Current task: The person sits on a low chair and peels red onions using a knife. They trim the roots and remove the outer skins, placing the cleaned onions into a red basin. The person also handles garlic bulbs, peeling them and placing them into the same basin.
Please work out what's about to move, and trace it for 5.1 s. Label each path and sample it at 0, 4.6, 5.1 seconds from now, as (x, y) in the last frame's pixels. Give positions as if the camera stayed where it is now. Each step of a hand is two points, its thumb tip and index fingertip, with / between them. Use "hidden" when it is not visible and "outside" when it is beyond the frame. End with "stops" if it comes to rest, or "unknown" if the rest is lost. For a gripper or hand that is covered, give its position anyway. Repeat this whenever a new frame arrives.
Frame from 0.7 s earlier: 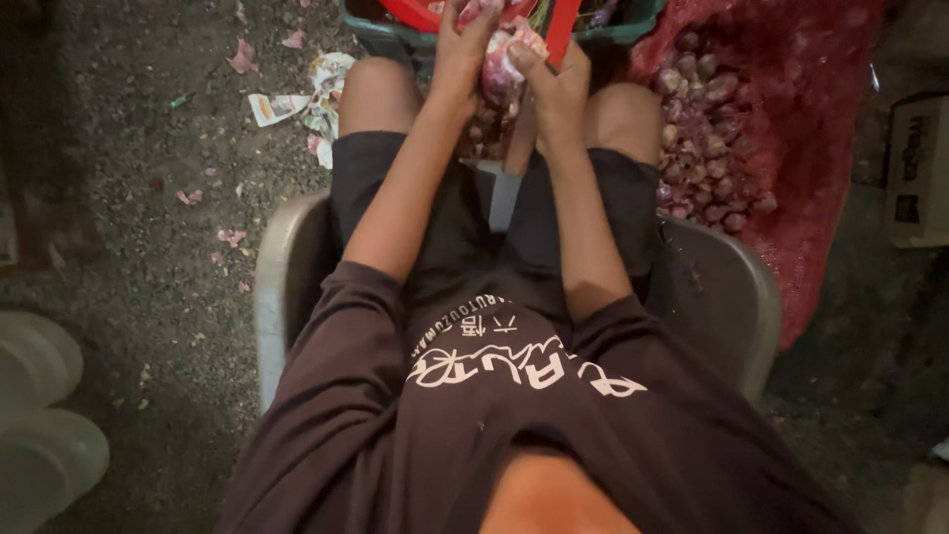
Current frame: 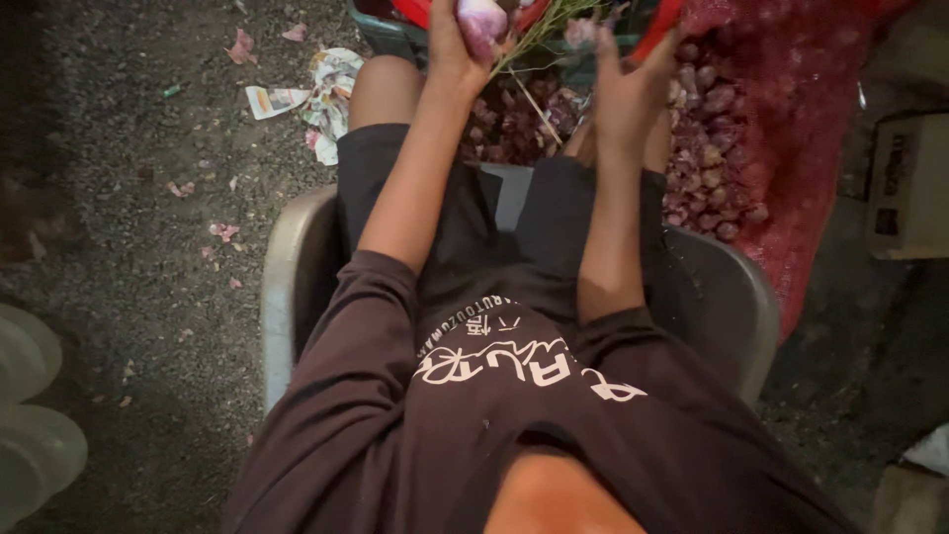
long red-bladed knife with wooden handle: (655, 33) (537, 68) (470, 57)
pale purple onion: (482, 25) (502, 53) (476, 20)
right hand: (599, 41)/(655, 16) (505, 76)/(529, 40) (498, 118)/(493, 70)

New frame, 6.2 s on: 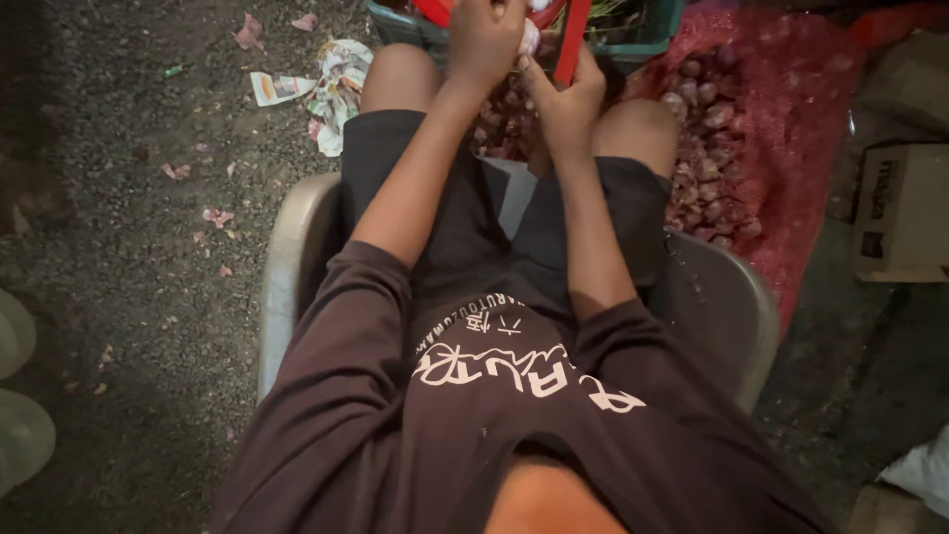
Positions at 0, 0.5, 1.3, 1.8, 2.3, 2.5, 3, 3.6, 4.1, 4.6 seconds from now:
long red-bladed knife with wooden handle: (569, 53) (600, 54) (556, 55) (547, 62) (555, 41) (567, 43) (579, 58) (519, 24) (557, 21) (596, 52)
pale purple onion: (525, 37) (504, 47) (507, 47) (511, 53) (535, 26) (514, 30) (529, 63) (504, 21) (499, 25) (512, 58)
left hand: outside/(508, 3) outside/(514, 11) outside/(504, 4) outside/(502, 11) outside/(539, 16) outside/(528, 8) (530, 33)/(543, 5) outside/(493, 1) outside/(491, 2) (527, 26)/(532, 20)
right hand: (527, 57)/(546, 37) (565, 63)/(569, 52) (527, 60)/(534, 50) (521, 66)/(530, 56) (563, 39)/(542, 43) (538, 49)/(542, 36) (536, 72)/(555, 30) (523, 93)/(530, 40) (541, 78)/(557, 31) (565, 48)/(565, 58)

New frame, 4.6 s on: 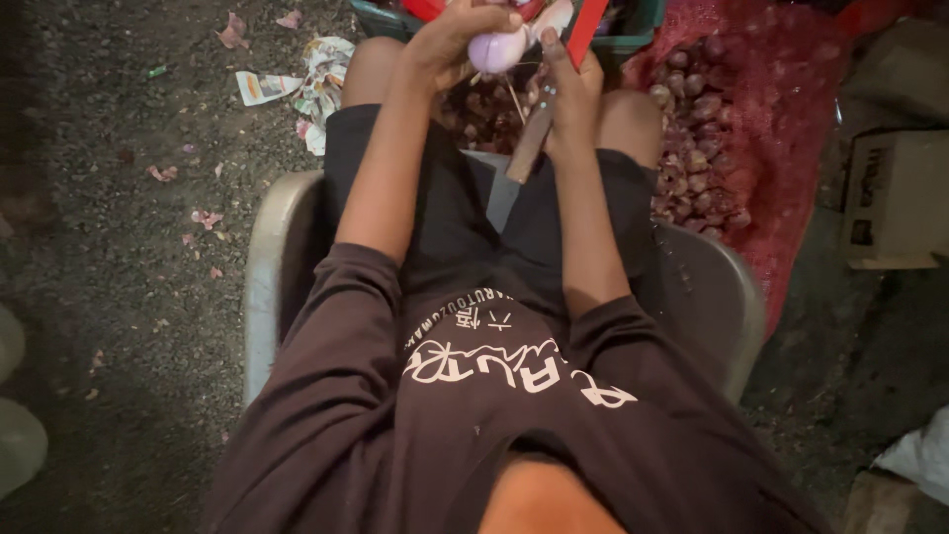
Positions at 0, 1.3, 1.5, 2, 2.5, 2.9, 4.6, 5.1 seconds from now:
long red-bladed knife with wooden handle: (580, 42) (570, 41) (577, 39) (592, 40) (479, 43) (483, 43) (613, 43) (599, 43)
pale purple onion: (497, 49) (500, 41) (506, 56) (502, 34) (463, 13) (466, 9) (466, 27) hidden
left hand: (511, 16)/(515, 10) (511, 3)/(526, 10) (525, 23)/outside outside/(508, 12) outside outside outside/(479, 20) unknown
right hand: (549, 38)/(549, 48) (544, 37)/(539, 52) (547, 39)/(543, 51) (557, 32)/(564, 37) (494, 96)/(499, 44) (498, 95)/(503, 38) (589, 38)/(585, 56) (571, 50)/(568, 61)

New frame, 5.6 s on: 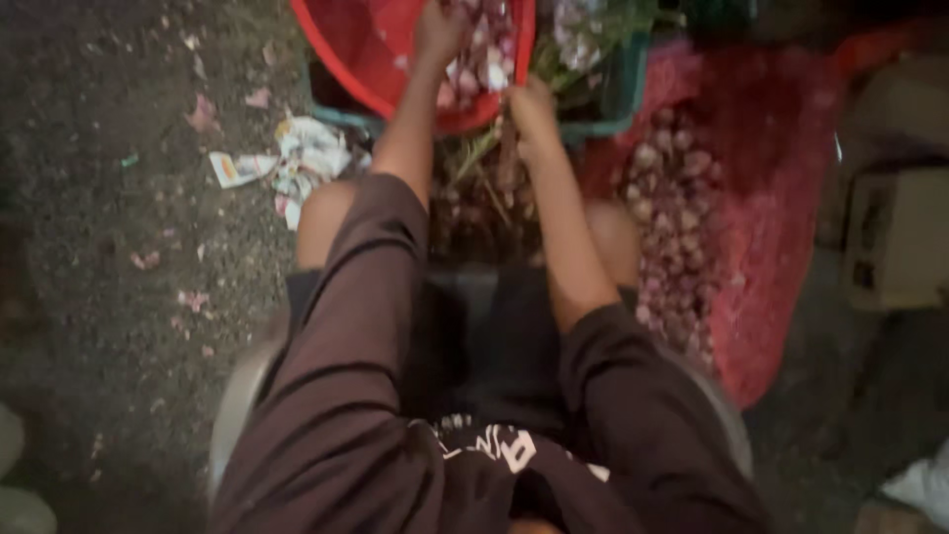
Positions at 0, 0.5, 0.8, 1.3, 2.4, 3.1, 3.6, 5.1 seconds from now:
long red-bladed knife with wooden handle: (523, 62) (530, 32) (529, 38) (490, 93) (432, 157) (431, 146) (439, 145) (469, 163)
red onion: hidden hidden (483, 5) (459, 82) (429, 67) (435, 66) (440, 68) (465, 94)
left hand: outside outside outside (431, 37)/(446, 34) (400, 37)/(399, 37) (395, 39)/(398, 33) (398, 40)/(391, 33) (429, 62)/(375, 37)
right hand: (507, 89)/(502, 79) (507, 65)/(504, 48) (503, 59)/(503, 44) (456, 132)/(460, 118) (461, 231)/(465, 180) (456, 223)/(460, 174) (462, 214)/(466, 169) (475, 213)/(481, 210)

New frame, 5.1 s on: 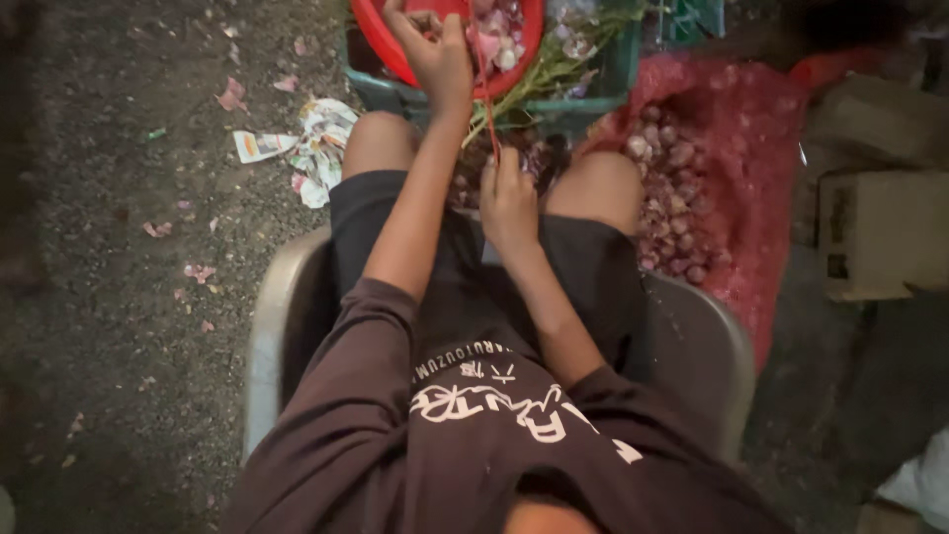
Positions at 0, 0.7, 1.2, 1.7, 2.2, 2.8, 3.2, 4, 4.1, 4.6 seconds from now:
long red-bladed knife with wooden handle: (488, 107) (533, 109) (586, 96) (577, 97) (580, 101) (644, 95) (579, 76) (487, 110) (489, 111) (501, 94)
red onion: (483, 52) (522, 67) (528, 100) (507, 116) (506, 121) (470, 72) (535, 85) (466, 52) (464, 54) (489, 69)
left hand: (453, 19)/outside (499, 42)/(458, 7) (537, 71)/(554, 14) (519, 92)/(554, 24) (518, 95)/(555, 33) (452, 32)/(474, 12) (512, 59)/(541, 35) (441, 20)/(452, 13) (438, 23)/(445, 12) (461, 34)/outside
right hand: (491, 154)/(495, 154) (519, 137)/(520, 147) (557, 111)/(551, 124) (539, 128)/(539, 127) (539, 133)/(541, 127) (579, 95)/(608, 80) (513, 106)/(548, 72) (493, 153)/(507, 130) (489, 157)/(504, 132) (493, 140)/(504, 119)

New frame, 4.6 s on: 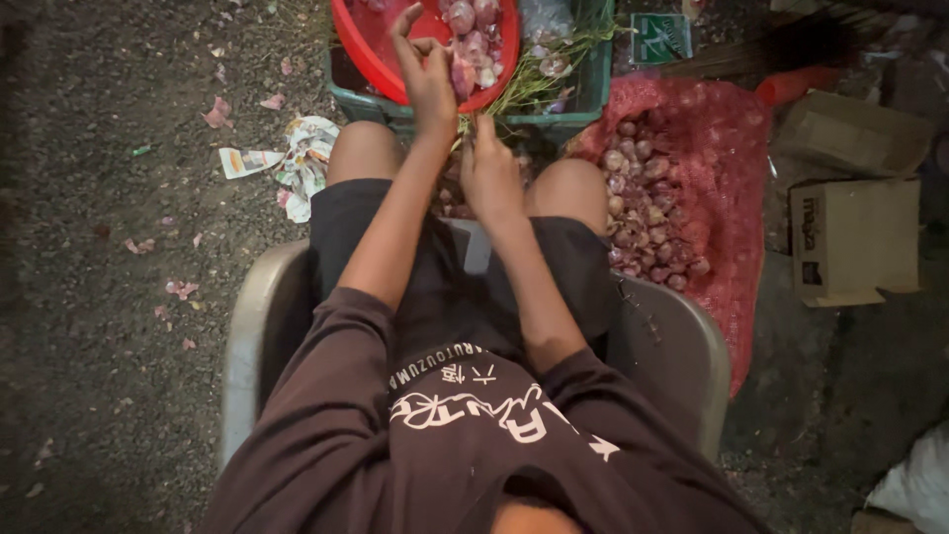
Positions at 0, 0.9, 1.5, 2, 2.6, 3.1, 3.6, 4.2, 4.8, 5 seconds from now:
long red-bladed knife with wooden handle: (473, 98) (486, 88) (513, 101) (556, 99) (526, 101) (531, 88) (533, 98) (669, 170) (684, 204) (676, 215)
red onion: (463, 76) (480, 63) (483, 101) (519, 107) (493, 118) (495, 106) (498, 117) (583, 262) (582, 306) (572, 310)
left hand: (434, 42)/(408, 7) (460, 36)/(434, 6) (472, 71)/(466, 28) (430, 60)/(457, 22) (450, 77)/(475, 36) (414, 241)/(526, 128) (382, 268)/(508, 158) (428, 292)/(481, 157) (549, 394)/(479, 409) (492, 356)/(470, 301)
right hand: (468, 143)/(477, 122) (479, 144)/(487, 123) (478, 114)/(483, 103) (528, 109)/(524, 116) (505, 120)/(501, 120) (521, 124)/(500, 121) (555, 165)/(515, 167) (648, 310)/(584, 225) (641, 332)/(608, 244) (626, 330)/(601, 228)

